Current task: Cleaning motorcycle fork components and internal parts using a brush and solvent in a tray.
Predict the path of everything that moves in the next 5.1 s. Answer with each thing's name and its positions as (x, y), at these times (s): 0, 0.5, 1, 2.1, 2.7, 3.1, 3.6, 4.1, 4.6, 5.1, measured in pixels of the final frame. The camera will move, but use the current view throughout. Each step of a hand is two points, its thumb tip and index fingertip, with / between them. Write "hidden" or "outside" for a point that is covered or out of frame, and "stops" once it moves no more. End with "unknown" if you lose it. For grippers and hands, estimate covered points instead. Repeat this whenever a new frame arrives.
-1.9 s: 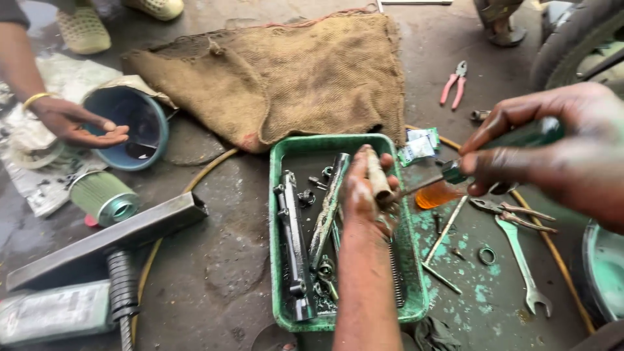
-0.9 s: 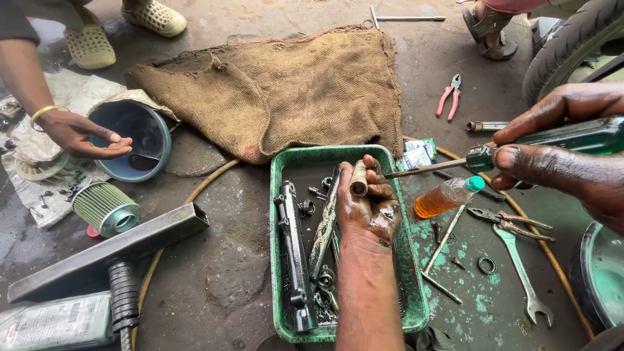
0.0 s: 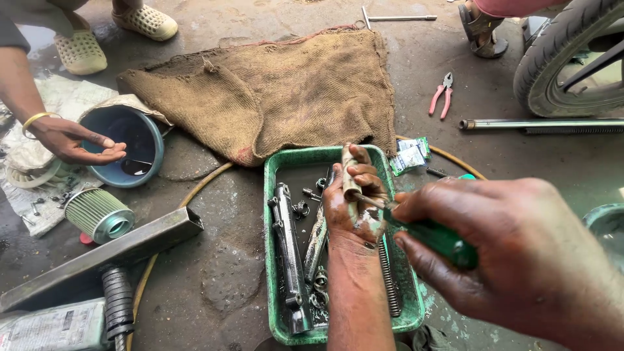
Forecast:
white plastic tube: (350, 174) (345, 178) (321, 188) (302, 214) (305, 221) (311, 227) (311, 222) (316, 226) (315, 220) (314, 217)
green-handled screwdriver: (414, 226) (417, 220) (466, 171) (361, 189) stops
cleaning brush: hidden hidden hidden (350, 271) (381, 225) (367, 225) (350, 249) (384, 212) (354, 250) (382, 205)
left hand: (332, 160)/(352, 144) (319, 164)/(329, 150) (292, 165)/(310, 161) (288, 198)/(294, 199) (298, 201)/(288, 199) (303, 204)/(292, 205) (301, 200)/(297, 198) (310, 211)/(285, 210) (306, 203)/(312, 202) (311, 205)/(306, 201)
right hand: (408, 244)/(412, 217) (407, 241)/(402, 213) (463, 176)/(460, 150) (344, 262)/(341, 251) (346, 234)/(343, 224) (334, 224)/(332, 214) (352, 262)/(347, 246) (353, 217)/(350, 210) (353, 249)/(348, 238) (352, 214)/(350, 206)

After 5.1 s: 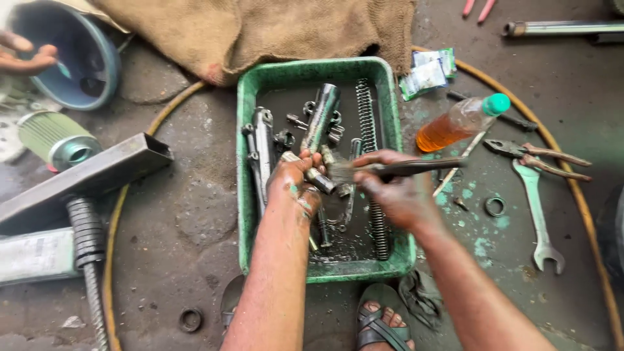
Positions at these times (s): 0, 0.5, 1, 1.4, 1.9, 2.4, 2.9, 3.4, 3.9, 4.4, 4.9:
white plastic tube: (311, 174) (311, 172) (312, 168) (310, 170) (313, 171) (326, 187) (317, 192) (309, 183) (313, 182) (314, 180) (305, 176)
cleaning brush: (395, 169) (365, 184) (398, 175) (382, 192) (375, 192) (362, 201) (392, 185) (351, 219) (370, 194) (374, 198) (375, 197)
left hand: (307, 158)/(301, 153) (307, 151)/(309, 148) (309, 150)/(283, 146) (311, 153)/(283, 147) (318, 155)/(285, 143) (309, 165)/(298, 155) (311, 164)/(308, 166) (302, 165)/(305, 163) (305, 163)/(294, 157) (296, 159)/(299, 161) (287, 161)/(292, 163)
right hand: (352, 178)/(350, 168) (357, 186)/(351, 175) (354, 184)/(351, 169) (343, 186)/(338, 177) (343, 191)/(341, 183) (365, 213)/(353, 200) (348, 194)/(348, 183) (355, 213)/(347, 198) (338, 196)/(335, 188) (355, 192)/(353, 189) (356, 199)/(353, 187)

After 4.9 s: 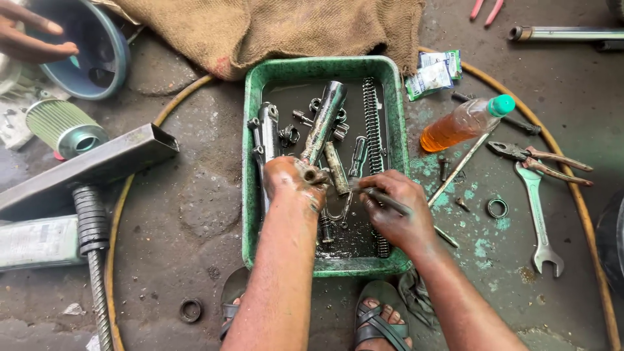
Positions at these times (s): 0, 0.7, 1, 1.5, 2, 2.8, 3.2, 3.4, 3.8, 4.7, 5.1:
white plastic tube: (308, 174) (312, 174) (310, 171) (318, 168) (316, 170) (313, 164) (321, 154) (324, 145) (324, 159) (339, 144) (349, 136)
green-handled screwdriver: (357, 164) (357, 164) (357, 164) (357, 164) (357, 164) (353, 170) (281, 163) (390, 133) (376, 268) hidden (137, 315)
cleaning brush: (378, 197) (407, 180) (391, 181) (359, 206) (279, 287) stops
left hand: (291, 158)/(295, 160) (297, 140)/(281, 143) (295, 149)/(273, 154) (312, 148)/(286, 147) (306, 143)/(281, 140) (299, 135)/(283, 129) (301, 123)/(275, 116) (293, 111)/(281, 107) (278, 100)/(282, 77) (310, 94)/(303, 80) (298, 101)/(318, 94)
right hand: (359, 198)/(356, 186) (361, 189)/(358, 172) (342, 181)/(341, 169) (352, 198)/(357, 188) (368, 193)/(355, 190) (357, 181)/(371, 161) (401, 150)/(403, 131) (472, 138)/(482, 89) (479, 243)/(486, 182) (338, 288)/(318, 241) (337, 228)/(328, 186)

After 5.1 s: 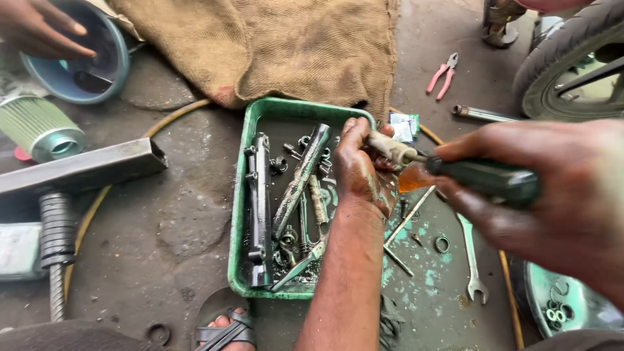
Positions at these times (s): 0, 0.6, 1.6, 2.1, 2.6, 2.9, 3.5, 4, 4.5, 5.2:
white plastic tube: (390, 147) (383, 150) (368, 143) (372, 144) (371, 152) (363, 144) (365, 136) (326, 173) (338, 176) (356, 181)
green-handled screwdriver: (453, 171) (483, 182) (488, 174) (489, 171) (492, 78) (466, 79) (389, 97) (397, 225) hidden hidden
plastic bottle of orange solvent: (414, 177) (414, 177) (414, 177) (414, 177) (414, 177) (414, 177) (414, 177) (414, 177) (416, 162) (452, 86)
left hand: (359, 117)/(367, 115) (359, 112)/(374, 117) (337, 109)/(361, 96) (340, 115)/(366, 101) (348, 128)/(359, 116) (381, 156)/(374, 132) (385, 143)/(375, 122) (343, 170)/(331, 162) (339, 164)/(336, 165) (345, 164)/(355, 165)
right hand: (443, 183)/(443, 156) (471, 203)/(467, 168) (476, 184)/(482, 156) (475, 190)/(476, 160) (484, 85)/(485, 71) (454, 88)/(458, 67) (370, 130)/(376, 108) (386, 228)/(401, 225) (437, 195)/(437, 179) (497, 102)/(484, 111)

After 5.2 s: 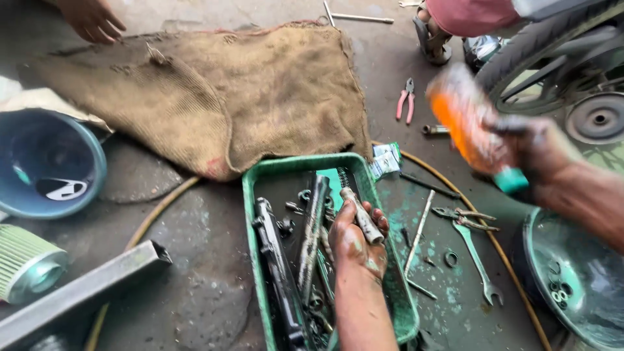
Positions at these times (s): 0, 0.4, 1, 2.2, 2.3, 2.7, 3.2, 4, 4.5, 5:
white plastic tube: (362, 215) (366, 229) (352, 212) (356, 213) (356, 214) (356, 206) (349, 205) (378, 199) (379, 201) (382, 206)
plastic bottle of orange solvent: (473, 127) (420, 152) (472, 152) (479, 142) (481, 144) (481, 143) (486, 139) (515, 120) (499, 130) (496, 134)
left hand: (346, 202)/(355, 199) (350, 209)/(362, 205) (339, 200)/(348, 192) (347, 191)/(346, 190) (345, 191)/(342, 192) (349, 197)/(335, 189) (329, 194)/(354, 186) (393, 207)/(388, 189) stops
right hand: (482, 121)/(467, 128) (409, 183)/(398, 152) (446, 210)/(431, 161) (448, 204)/(437, 157) (451, 205)/(439, 155) (450, 206)/(437, 157) (447, 207)/(436, 159) (467, 180)/(468, 125) (459, 195)/(456, 144) (455, 208)/(452, 155)

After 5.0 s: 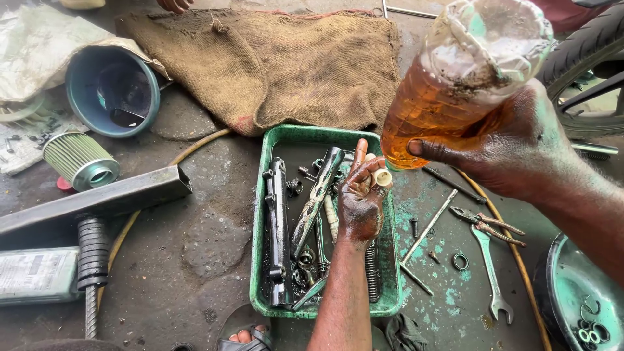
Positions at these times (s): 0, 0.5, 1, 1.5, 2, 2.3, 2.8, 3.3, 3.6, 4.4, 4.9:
white plastic tube: (381, 177) (378, 177) (355, 188) (352, 187) (359, 192) (370, 185) (382, 181) (404, 166) (374, 201) (353, 108) (359, 118)
plastic bottle of orange solvent: (460, 88) (463, 89) (453, 98) (447, 104) (439, 98) (452, 89) (460, 88) (476, 104) (454, 140) (458, 154) (448, 135)
left hand: (392, 183)/(385, 161) (390, 182)/(381, 158) (341, 176)/(352, 167) (337, 169)/(344, 164) (341, 169)/(370, 169) (372, 175)/(372, 163) (382, 191)/(386, 164) (396, 165)/(394, 147) (372, 207)/(348, 206) (329, 115)/(330, 107) (348, 223)/(347, 216)
right hand: (417, 155)/(423, 108) (417, 155)/(423, 106) (404, 159)/(406, 122) (406, 161)/(410, 115) (405, 154)/(402, 114) (416, 136)/(416, 98) (422, 139)/(423, 93) (467, 106)/(458, 103) (456, 127)/(446, 138) (465, 140)/(449, 149) (454, 122)/(443, 134)

